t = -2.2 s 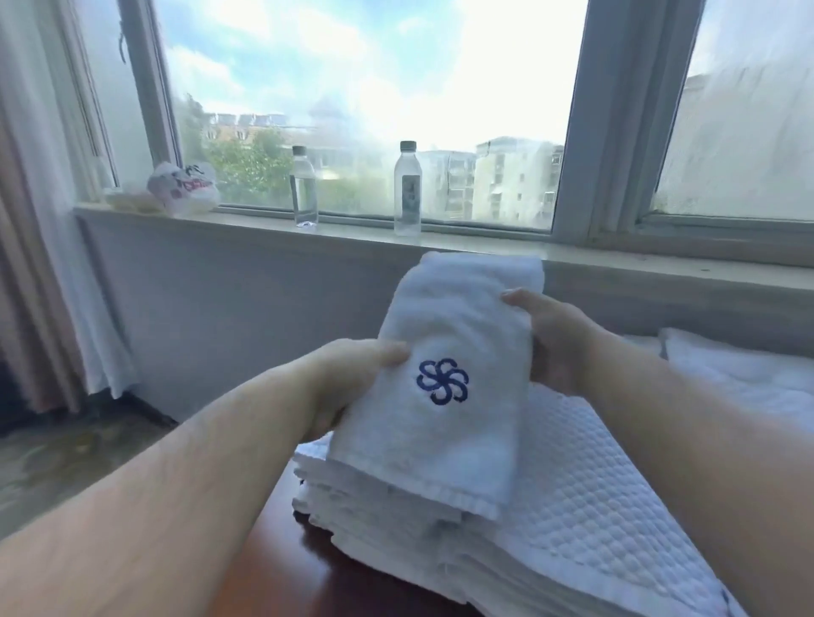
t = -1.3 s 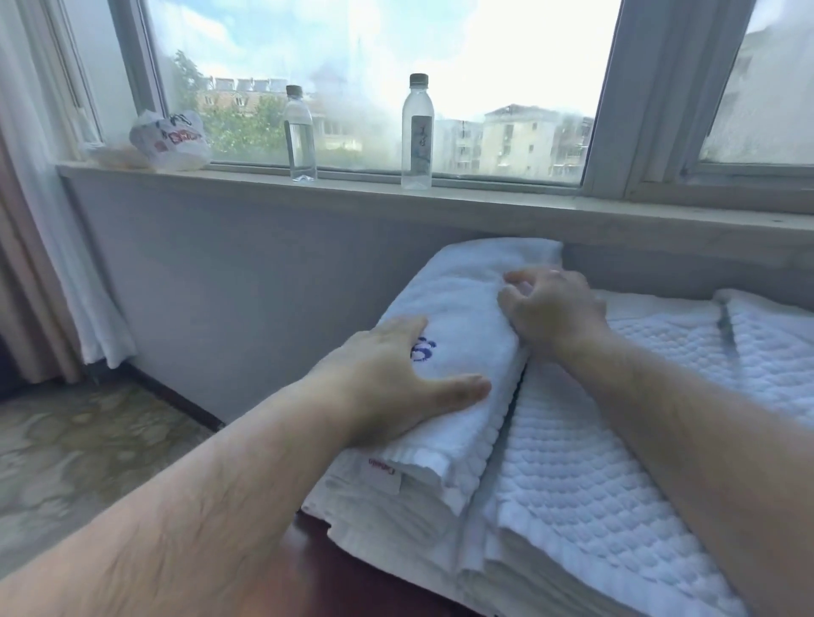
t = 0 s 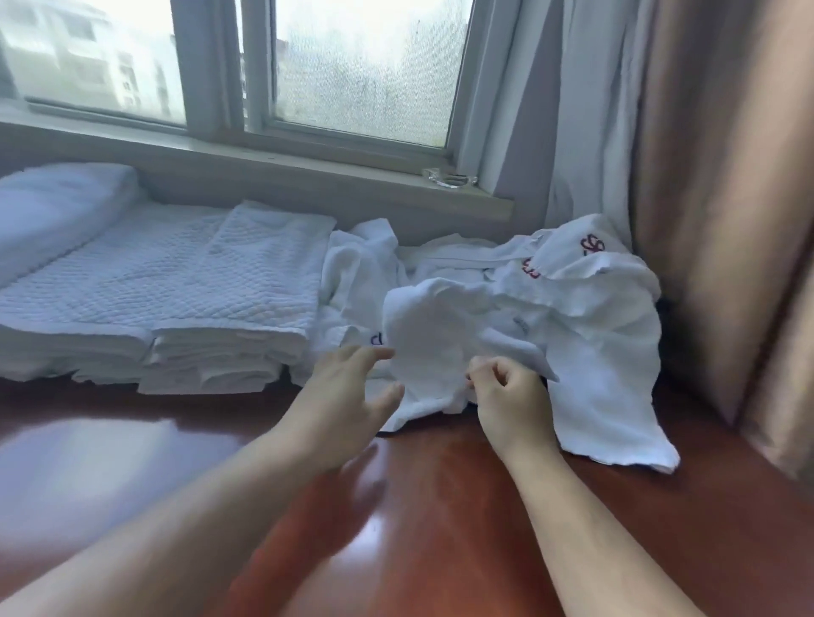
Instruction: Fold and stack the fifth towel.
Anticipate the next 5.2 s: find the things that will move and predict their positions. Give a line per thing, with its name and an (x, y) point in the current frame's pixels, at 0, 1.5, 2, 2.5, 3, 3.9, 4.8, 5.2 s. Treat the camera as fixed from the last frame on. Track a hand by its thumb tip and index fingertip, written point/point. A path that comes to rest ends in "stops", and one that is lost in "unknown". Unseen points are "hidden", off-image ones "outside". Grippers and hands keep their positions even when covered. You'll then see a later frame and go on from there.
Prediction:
white towel with red flower logo: (346, 333) (358, 387) (356, 390) (350, 430) (344, 447) (355, 472) (374, 481) (385, 481)
left hand: (398, 382)/(392, 341) (331, 355)/(359, 370) (352, 383)/(335, 392) (374, 375)/(343, 367) (338, 431)/(355, 439) (350, 382)/(355, 324) (342, 349)/(324, 384) (370, 402)/(370, 361)
right hand: (477, 357)/(470, 389) (434, 330)/(405, 353) (429, 324)/(381, 349) (423, 323)/(380, 363) (433, 301)/(388, 306) (366, 399)/(353, 384) (400, 379)/(384, 346) (401, 374)/(389, 328)

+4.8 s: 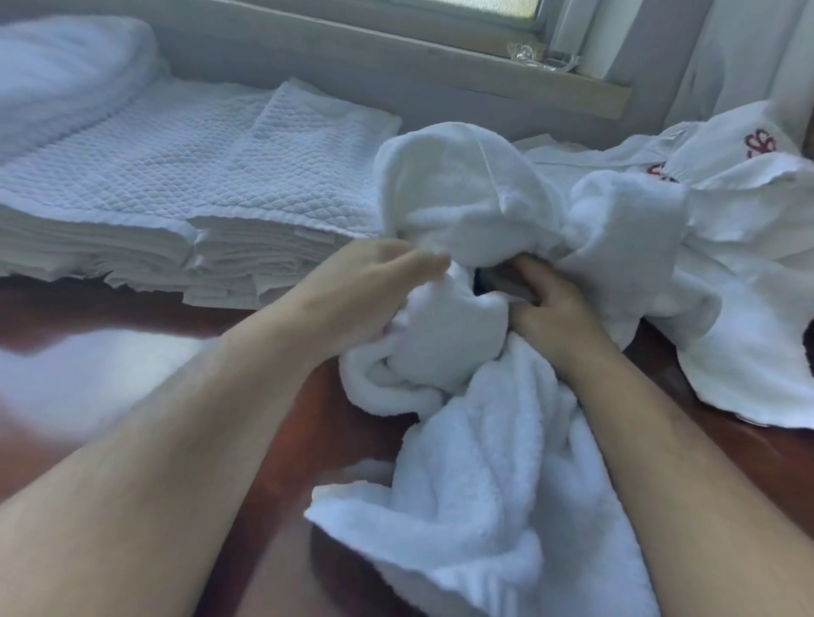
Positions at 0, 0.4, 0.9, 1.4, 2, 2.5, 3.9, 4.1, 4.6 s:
white towel with red flower logo: (477, 426) (485, 425) (470, 510) (491, 537) (402, 517) (376, 471) (320, 472) (298, 468) (344, 476)
left hand: (445, 258)/(423, 303) (473, 331)/(466, 280) (382, 445)/(301, 451) (409, 602)/(339, 520) (237, 458)/(266, 295) (288, 501)/(258, 431) (546, 615)/(512, 417) (414, 503)/(459, 463) outside/(536, 588)
right hand: (494, 307)/(478, 264) (497, 301)/(486, 241) (485, 378)/(495, 377) (524, 398)/(538, 402) (629, 168)/(664, 218) (458, 340)/(485, 308) (646, 456)/(667, 429) (620, 487)/(622, 444) (634, 418)/(657, 466)

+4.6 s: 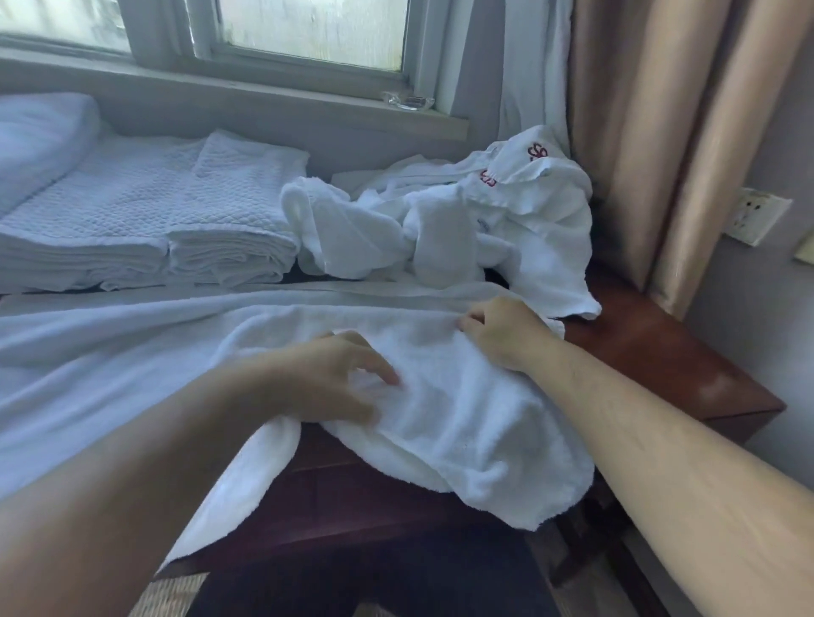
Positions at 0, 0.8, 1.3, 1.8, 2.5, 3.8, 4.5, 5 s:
white towel with red flower logo: (293, 369) (314, 384) (298, 406) (326, 405) (370, 401) (357, 417) (363, 422) (350, 435)
left hand: (385, 411)/(401, 395) (386, 422)/(410, 369) (379, 388)/(384, 351) (368, 353)/(367, 327) (346, 301)/(343, 294) (389, 356)/(360, 354) (381, 337)/(368, 343) (434, 379)/(442, 361)
right hand: (465, 318)/(477, 340) (442, 324)/(453, 321) (436, 331)/(445, 330) (442, 291)/(461, 327) (481, 285)/(498, 270) (508, 282)/(494, 284) (527, 322)/(525, 314) (599, 319)/(597, 301)

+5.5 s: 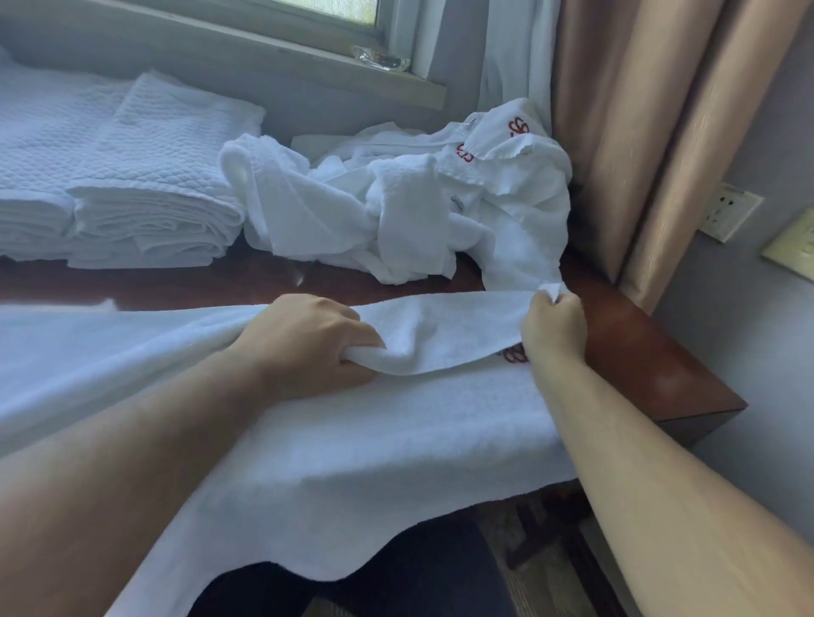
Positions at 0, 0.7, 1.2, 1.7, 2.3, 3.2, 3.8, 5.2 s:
white towel with red flower logo: (293, 413) (312, 419) (305, 418) (301, 420) (245, 430) (260, 406) (228, 410) (130, 413)
left hand: (371, 361)/(380, 355) (359, 343)/(350, 355) (363, 356)/(348, 364) (362, 367)/(354, 366) (215, 358)/(197, 307) (9, 301)/(1, 271) outside outside
right hand: (548, 297)/(539, 298) (575, 326)/(592, 344) (489, 308)/(494, 305) (471, 321)/(497, 303) (217, 341)/(270, 309) (222, 320)/(216, 312) (138, 351)/(169, 325) (6, 397)/(41, 393)

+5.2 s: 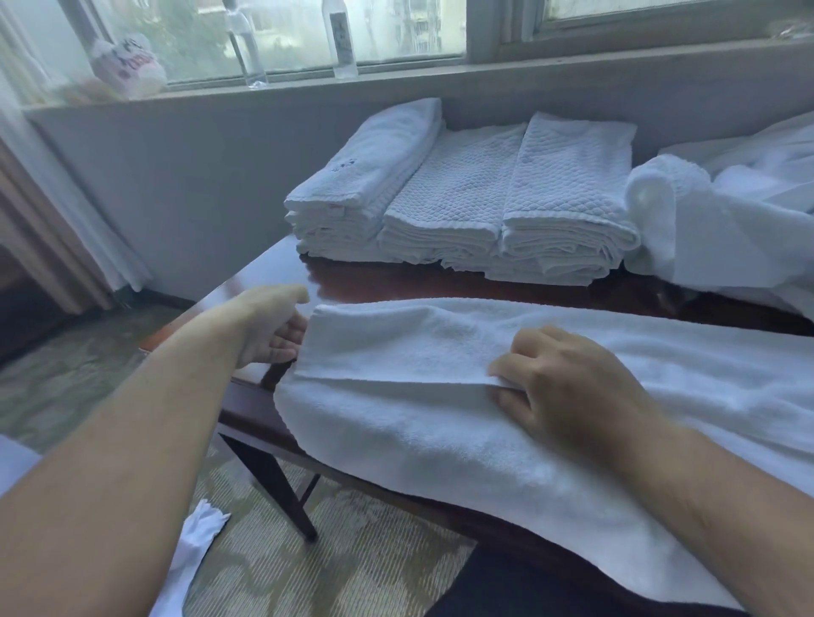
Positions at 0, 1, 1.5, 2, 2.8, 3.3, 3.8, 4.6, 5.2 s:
white towel with red flower logo: (560, 413) (549, 413) (552, 412) (548, 405) (592, 414) (647, 435) (642, 439) (738, 470) (747, 462)
left hand: (309, 305)/(310, 331) (365, 306)/(368, 264) (357, 281)/(357, 253) (356, 291)/(359, 264) (421, 321)/(416, 288) (594, 393)/(594, 342) outside outside outside
right hand: (488, 376)/(495, 376) (508, 389)/(508, 384) (513, 386)/(503, 378) (502, 390)/(497, 396) (540, 422)/(536, 350) (780, 460)/(737, 385) outside outside outside

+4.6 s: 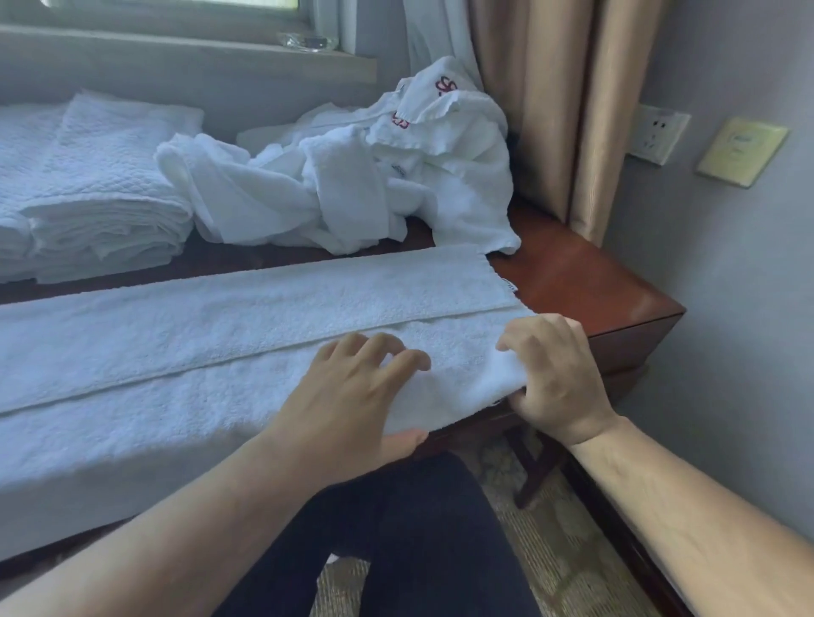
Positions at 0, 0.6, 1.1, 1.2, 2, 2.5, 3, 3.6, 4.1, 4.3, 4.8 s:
white towel with red flower logo: (254, 369) (253, 361) (269, 321) (277, 305) (295, 310) (277, 313) (178, 331) (209, 316) (119, 324) (128, 326) (153, 322)
left hand: (429, 435)/(427, 366) (444, 395)/(425, 372) (414, 276)/(378, 303) (416, 272)/(376, 293) (384, 249)/(378, 253) (329, 287)/(328, 255) (164, 338)/(176, 295) outside outside outside outside
right hand: (521, 361)/(507, 337) (476, 304)/(483, 291) (485, 309)/(495, 233) (490, 309)/(494, 229) (484, 220)/(494, 251) (406, 263)/(423, 283) (313, 294)/(302, 285) (97, 333)/(127, 327) outside outside outside/(13, 331)

